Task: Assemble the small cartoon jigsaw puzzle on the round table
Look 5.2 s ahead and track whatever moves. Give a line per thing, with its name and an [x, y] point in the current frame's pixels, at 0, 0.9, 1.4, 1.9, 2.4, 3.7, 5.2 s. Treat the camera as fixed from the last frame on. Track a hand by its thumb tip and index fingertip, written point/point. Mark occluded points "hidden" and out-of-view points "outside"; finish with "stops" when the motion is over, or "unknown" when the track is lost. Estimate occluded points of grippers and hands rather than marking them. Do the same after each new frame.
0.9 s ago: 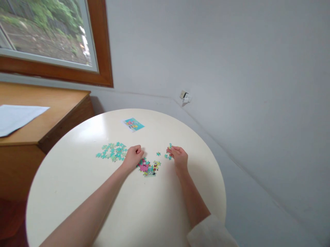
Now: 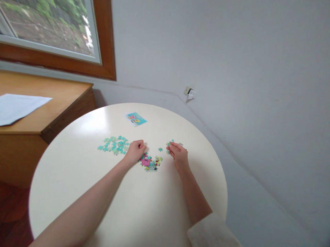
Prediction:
small teal jigsaw piece: [168, 145] [165, 147] [165, 146] [166, 146] [161, 149] hidden [155, 150]
left hand: [143, 148]/[139, 149] [143, 148]/[138, 150] [143, 148]/[139, 149] [143, 148]/[139, 149] [143, 148]/[139, 149] [143, 148]/[139, 149] [152, 151]/[151, 153]
right hand: [168, 144]/[169, 144] [166, 146]/[167, 147] [166, 146]/[167, 145] [167, 146]/[167, 144] [160, 151]/[160, 145] [154, 156]/[153, 152] [158, 151]/[155, 150]

